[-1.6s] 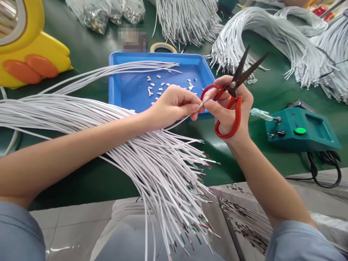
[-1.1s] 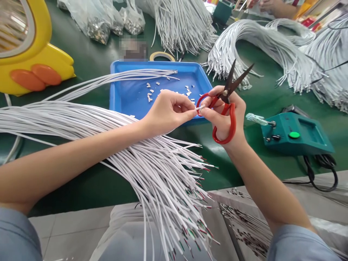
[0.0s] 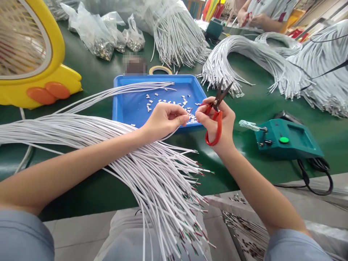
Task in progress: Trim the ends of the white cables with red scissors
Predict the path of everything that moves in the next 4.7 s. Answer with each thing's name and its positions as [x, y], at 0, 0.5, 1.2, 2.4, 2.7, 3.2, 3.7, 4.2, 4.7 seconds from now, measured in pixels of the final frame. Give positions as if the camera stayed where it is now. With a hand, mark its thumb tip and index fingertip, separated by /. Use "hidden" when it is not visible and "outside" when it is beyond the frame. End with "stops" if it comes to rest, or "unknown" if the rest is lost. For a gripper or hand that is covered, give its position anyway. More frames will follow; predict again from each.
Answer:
red-handled scissors: [216, 107] [217, 106] [222, 102] [223, 103] [218, 105] [217, 108] [216, 107] [221, 112] [221, 108]
single white cable: [172, 134] [188, 123] hidden hidden hidden hidden hidden hidden hidden
single white cable: hidden hidden hidden [211, 163] [170, 133] [171, 135] stops
left hand: [191, 119]/[188, 124] [200, 129]/[201, 132] [211, 156]/[201, 148] [210, 167]/[207, 165] [197, 116]/[190, 119] [194, 123]/[190, 124] [191, 119]/[191, 119] [190, 119]/[194, 124] [191, 117]/[193, 120]
right hand: [194, 115]/[202, 103] [206, 103]/[210, 98] [202, 102]/[211, 95] [206, 102]/[213, 97] [200, 108]/[206, 99] [195, 114]/[203, 103] [196, 114]/[201, 105] [198, 114]/[207, 104] [199, 113]/[206, 103]

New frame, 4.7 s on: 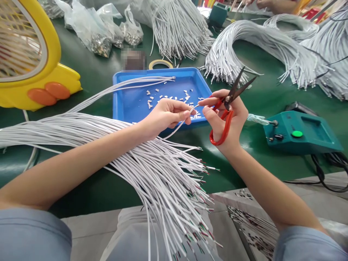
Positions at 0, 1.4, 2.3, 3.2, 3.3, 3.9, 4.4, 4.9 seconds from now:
red-handled scissors: [227, 102] [217, 103] [198, 116] [197, 115] [199, 113] [225, 102] [224, 102] [220, 103]
single white cable: [175, 130] [173, 133] [173, 129] [171, 128] [169, 126] [174, 131] stops
left hand: [194, 113]/[197, 116] [195, 119]/[194, 120] [188, 107]/[190, 110] [191, 106]/[188, 111] [187, 101]/[187, 105] [198, 115]/[195, 119] [199, 118]/[195, 120] [196, 121]/[196, 126]
right hand: [203, 108]/[211, 97] [193, 113]/[203, 102] [187, 119]/[186, 110] [189, 118]/[185, 111] [192, 115]/[190, 109] [198, 113]/[206, 102] [195, 111]/[204, 100] [197, 116]/[205, 103]

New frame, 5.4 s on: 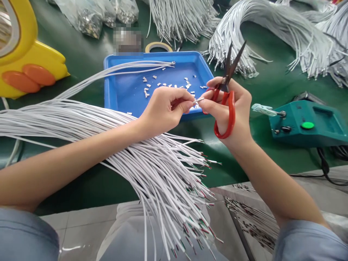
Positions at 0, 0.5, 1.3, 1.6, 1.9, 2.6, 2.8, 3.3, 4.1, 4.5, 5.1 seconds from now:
red-handled scissors: [226, 86] [201, 99] [230, 86] [227, 85] [226, 84] [226, 84] [223, 84] [225, 88] [204, 98] [199, 100] [198, 101]
single white cable: [195, 104] [168, 119] [172, 123] [172, 125] [171, 128] [173, 123] [172, 124] [173, 120] [169, 117] [168, 119] [167, 123]
left hand: [192, 103]/[194, 107] [185, 91]/[190, 99] [194, 101]/[196, 110] [197, 106]/[197, 112] [199, 110]/[197, 112] [195, 105]/[196, 112] [195, 106]/[197, 110] [194, 98]/[196, 109] [190, 89]/[190, 103] [191, 91]/[186, 106] [198, 90]/[191, 101]
right hand: [198, 101]/[205, 86] [193, 105]/[189, 93] [200, 99]/[211, 83] [203, 94]/[208, 85] [199, 96]/[204, 84] [197, 101]/[204, 86] [196, 100]/[199, 87] [200, 98]/[207, 87] [192, 103]/[191, 98] [190, 107]/[187, 100] [191, 108]/[185, 101]

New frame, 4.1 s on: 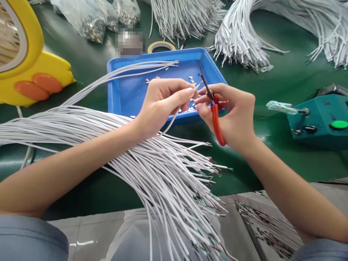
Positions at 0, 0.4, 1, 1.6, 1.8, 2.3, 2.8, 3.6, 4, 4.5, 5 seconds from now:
red-handled scissors: [212, 99] [206, 101] [205, 102] [252, 83] [247, 83] [242, 87] [242, 83] [242, 77] [246, 78] [226, 86] [221, 87]
single white cable: [172, 121] [172, 123] [170, 127] [177, 128] [205, 104] [180, 130] [172, 129] [179, 126] [173, 126] [201, 104] [199, 106]
left hand: [195, 89]/[196, 105] [196, 91]/[191, 108] [204, 91]/[197, 102] [214, 105]/[206, 110] [214, 108]/[205, 111] [217, 111]/[205, 116] [203, 112]/[193, 110] [205, 111]/[203, 113] [203, 108]/[195, 107] [214, 112]/[193, 111] [213, 108]/[192, 110]
right hand: [198, 105]/[197, 98] [195, 108]/[192, 101] [196, 109]/[190, 103] [210, 98]/[222, 83] [207, 99]/[220, 84] [205, 104]/[218, 85] [208, 96]/[217, 87] [212, 95]/[221, 79] [213, 94]/[222, 78] [200, 107]/[205, 91] [199, 106]/[203, 91]

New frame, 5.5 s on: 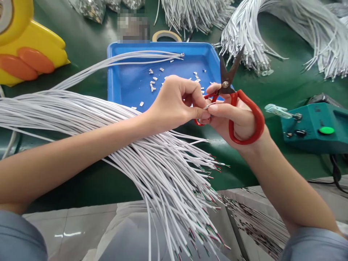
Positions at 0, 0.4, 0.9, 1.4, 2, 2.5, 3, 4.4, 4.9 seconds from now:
red-handled scissors: [226, 88] [261, 81] [257, 93] [253, 97] [291, 71] [278, 76] [284, 74] hidden hidden
single white cable: [208, 107] [213, 98] [210, 100] [210, 106] [222, 109] hidden hidden hidden hidden
single white cable: hidden hidden hidden hidden hidden [145, 49] [205, 26] hidden hidden
left hand: [225, 116]/[201, 111] [214, 105]/[204, 105] [217, 108]/[201, 106] [211, 109]/[197, 114] [221, 115]/[219, 118] [140, 64]/[136, 59] [191, 46]/[183, 64] unknown
right hand: [205, 108]/[207, 93] [215, 99]/[236, 76] [211, 103]/[231, 87] [210, 106]/[226, 93] [243, 78]/[264, 64] [249, 75]/[261, 63] [259, 72]/[267, 63] unknown

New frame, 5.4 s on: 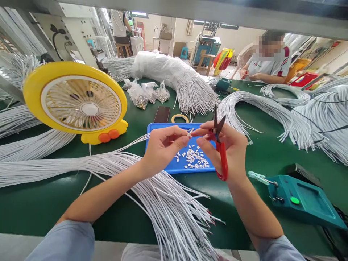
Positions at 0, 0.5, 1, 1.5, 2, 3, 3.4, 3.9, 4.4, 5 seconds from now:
red-handled scissors: [217, 136] [199, 143] [197, 142] [195, 143] [202, 131] [216, 139] [221, 141] [218, 133] [216, 135] [232, 123]
single white cable: [189, 134] [186, 135] [185, 136] [185, 135] [165, 142] [193, 143] [189, 137] [192, 142] [193, 142] [198, 146]
left hand: [192, 137]/[193, 141] [187, 137]/[194, 135] [188, 138]/[195, 136] [187, 139]/[192, 140] [176, 126]/[180, 128] [198, 149]/[193, 147] [197, 143]/[190, 141] [197, 141]/[193, 151] [201, 148]/[193, 147] [199, 150]/[195, 152]
right hand: [196, 139]/[201, 127] [191, 143]/[188, 133] [190, 144]/[187, 133] [189, 146]/[184, 135] [196, 134]/[192, 128] [196, 142]/[200, 132] [198, 139]/[203, 132] [195, 142]/[200, 129] [191, 144]/[199, 129] [208, 127]/[211, 118]

